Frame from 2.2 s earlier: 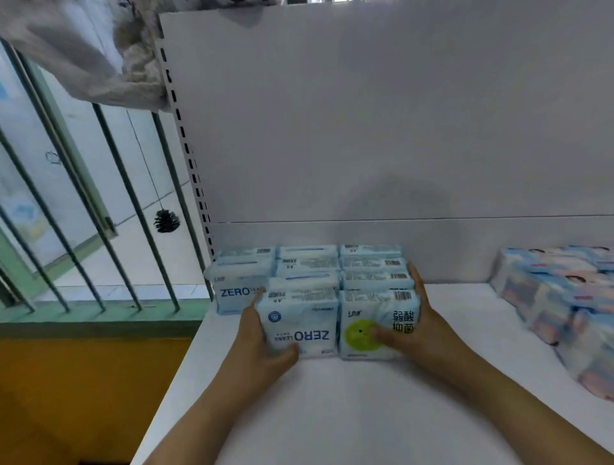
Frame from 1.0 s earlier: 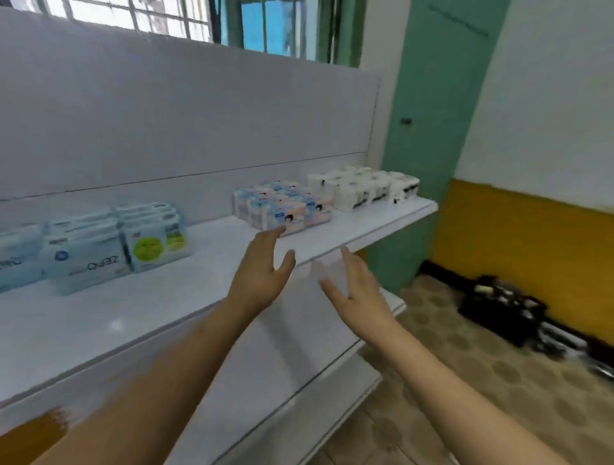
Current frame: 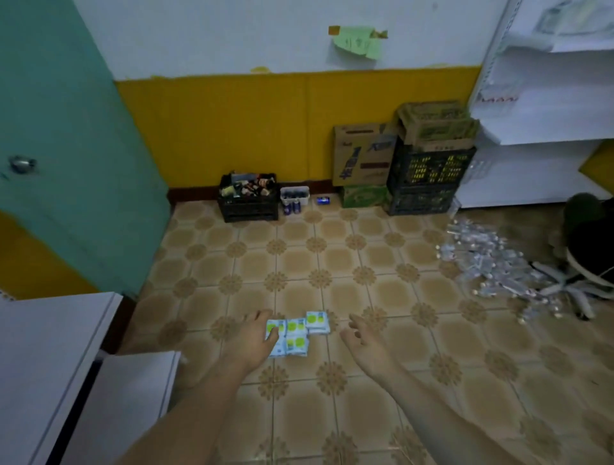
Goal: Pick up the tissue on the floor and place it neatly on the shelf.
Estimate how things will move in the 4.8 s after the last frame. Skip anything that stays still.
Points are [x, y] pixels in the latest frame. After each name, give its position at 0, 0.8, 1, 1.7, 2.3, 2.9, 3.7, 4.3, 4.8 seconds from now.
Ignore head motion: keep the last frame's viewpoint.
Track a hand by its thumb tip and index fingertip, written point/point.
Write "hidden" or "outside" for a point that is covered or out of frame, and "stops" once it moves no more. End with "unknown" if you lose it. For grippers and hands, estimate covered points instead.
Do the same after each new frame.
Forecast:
blue tissue packs with green smiley: [296, 344] [296, 344] [296, 344] [300, 342] [265, 238] [61, 263] hidden hidden hidden
left hand: [275, 323]/[271, 306] [276, 324]/[275, 327] [280, 346]/[279, 347] [290, 344]/[292, 343] [263, 232]/[267, 232] [69, 259]/[50, 250] unknown
right hand: [342, 326]/[349, 314] [298, 322]/[313, 323] [302, 343]/[312, 340] [297, 341]/[302, 343] [266, 238]/[267, 234] [69, 250]/[65, 245] unknown

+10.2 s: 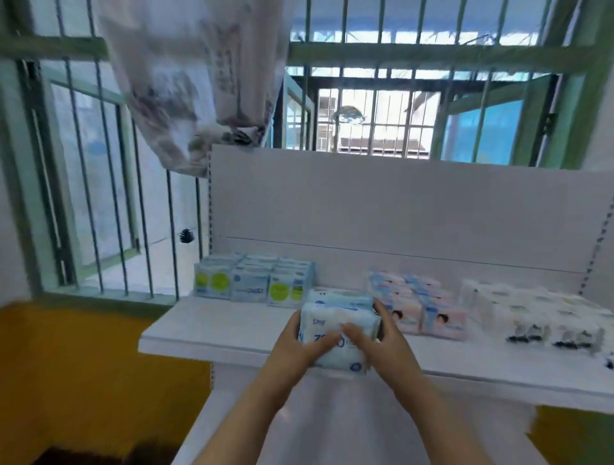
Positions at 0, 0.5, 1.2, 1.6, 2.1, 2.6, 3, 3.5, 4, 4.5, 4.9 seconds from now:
light blue ZERO tissue packs: [337, 331] [207, 303] [200, 295] stops
left hand: [342, 337]/[327, 314] [206, 302]/[198, 286] [195, 296]/[193, 272] [209, 261]/[209, 240] outside/[392, 427] outside outside outside outside outside outside
right hand: [344, 326]/[358, 298] [207, 298]/[226, 277] [205, 287]/[212, 284] [246, 245]/[257, 244] [456, 381]/[502, 391] unknown

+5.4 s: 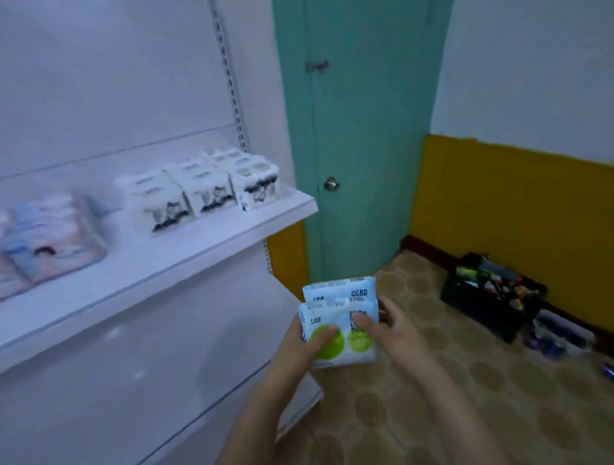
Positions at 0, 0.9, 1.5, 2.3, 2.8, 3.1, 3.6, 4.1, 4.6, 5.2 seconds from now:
blue tissue packs with green smiley: [339, 325] outside outside outside outside stops
right hand: [351, 318]/[358, 298] outside outside outside outside outside outside outside outside outside

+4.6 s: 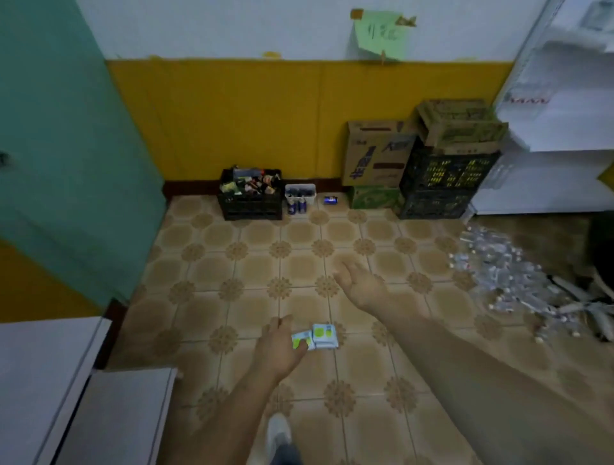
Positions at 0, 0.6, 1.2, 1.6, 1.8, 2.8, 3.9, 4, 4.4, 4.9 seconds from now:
blue tissue packs with green smiley: [303, 340] [303, 340] [300, 341] [288, 327] [277, 295] hidden hidden hidden hidden hidden
left hand: [306, 337]/[290, 316] [282, 338]/[272, 336] [301, 336]/[297, 342] [288, 326]/[288, 327] [277, 295]/[278, 295] unknown
right hand: [334, 271]/[344, 259] [311, 307]/[318, 298] [305, 343]/[308, 328] [291, 321]/[303, 314] [279, 286]/[290, 291] outside unknown

